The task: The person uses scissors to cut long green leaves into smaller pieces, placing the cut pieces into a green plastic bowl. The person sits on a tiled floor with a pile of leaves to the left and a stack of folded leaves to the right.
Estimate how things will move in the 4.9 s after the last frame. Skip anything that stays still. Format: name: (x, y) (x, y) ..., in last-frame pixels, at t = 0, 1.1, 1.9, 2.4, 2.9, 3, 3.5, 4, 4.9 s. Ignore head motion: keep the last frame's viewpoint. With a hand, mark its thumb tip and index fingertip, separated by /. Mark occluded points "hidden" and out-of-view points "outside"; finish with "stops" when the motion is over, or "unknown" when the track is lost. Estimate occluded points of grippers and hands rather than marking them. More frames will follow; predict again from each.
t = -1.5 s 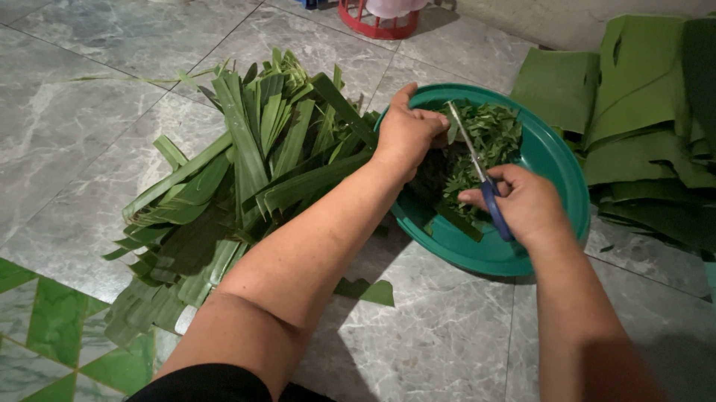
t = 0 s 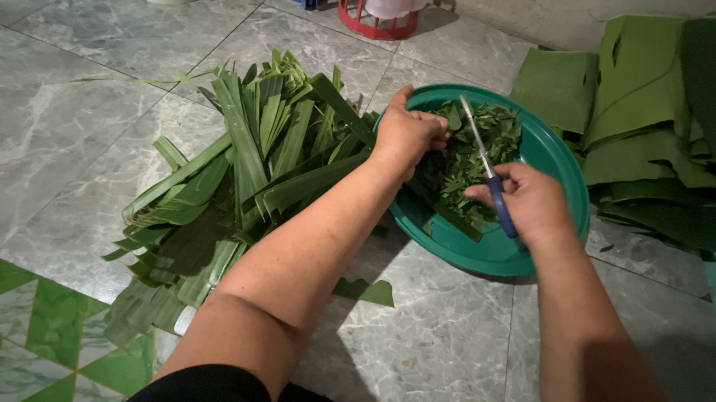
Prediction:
blue-handled scissors: (490, 174) (502, 169) (516, 161) (504, 169) (512, 161) (519, 158) (516, 162) (505, 165) (504, 166)
long green leaf strip: (365, 132) (365, 132) (357, 141) (445, 120) (456, 120) (460, 116) (457, 116) (465, 116) (471, 132)
left hand: (441, 122)/(406, 89) (465, 141)/(449, 134) (431, 149)/(431, 148) (439, 131)/(437, 116) (452, 122)/(443, 124) (455, 119)/(442, 125) (448, 116)/(449, 125) (457, 121)/(460, 129) (463, 139)/(464, 145)
right hand: (468, 194)/(485, 180) (475, 187)/(500, 171) (488, 172)/(507, 165) (478, 184)/(496, 179) (489, 173)/(504, 170) (493, 166)/(510, 160) (490, 172)/(505, 167) (482, 176)/(492, 172) (480, 178)/(493, 171)

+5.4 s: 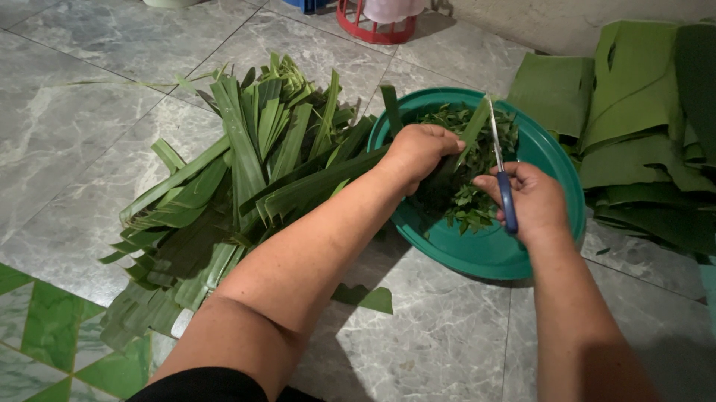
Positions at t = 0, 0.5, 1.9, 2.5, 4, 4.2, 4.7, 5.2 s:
blue-handled scissors: (501, 169) (500, 169) (498, 171) (499, 171) (491, 173) stops
long green leaf strip: (469, 135) (466, 141) (461, 139) (459, 137) (455, 134) stops
left hand: (461, 143)/(461, 150) (459, 147)/(460, 151) (453, 142)/(458, 146) (452, 139)/(455, 144) (451, 132)/(454, 136) (451, 133)/(454, 138) (449, 131)/(451, 134) (448, 131)/(450, 133)
right hand: (478, 182)/(491, 175) (475, 183)/(493, 179) (476, 186)/(490, 181) (475, 183)/(489, 178) (465, 195)/(491, 181) stops

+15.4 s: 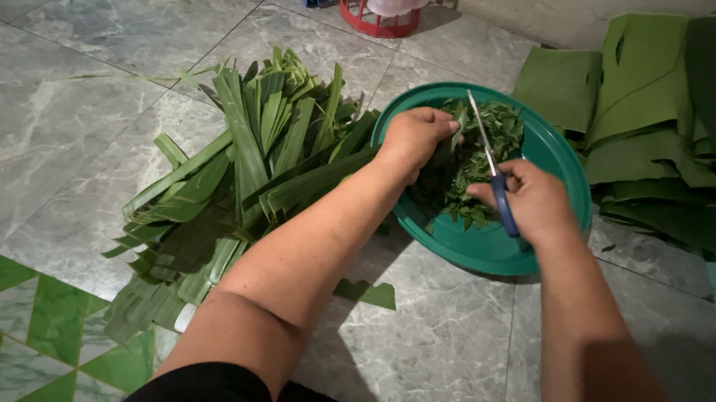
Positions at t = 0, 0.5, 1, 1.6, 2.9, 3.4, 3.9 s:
long green leaf strip: (460, 128) (469, 128) (467, 127) (463, 126) (473, 123) (466, 118) (465, 120)

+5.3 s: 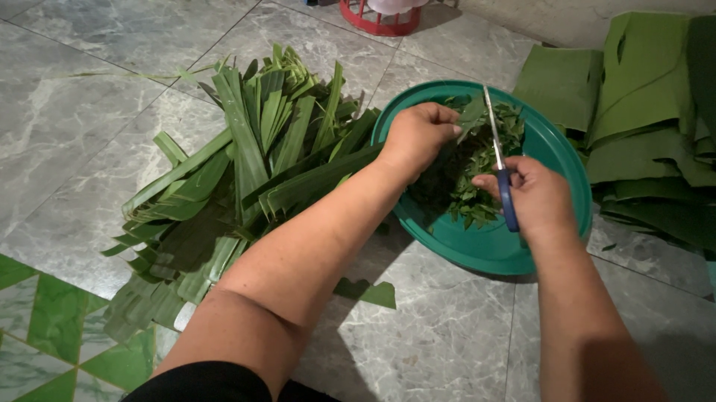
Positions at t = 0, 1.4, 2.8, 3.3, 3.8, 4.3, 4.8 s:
blue-handled scissors: (500, 165) (489, 169) stops
long green leaf strip: (470, 117) (461, 123) (463, 125) (459, 127) (457, 127) (457, 129) (465, 125)
right hand: (476, 185)/(498, 171) (465, 194)/(490, 180) stops

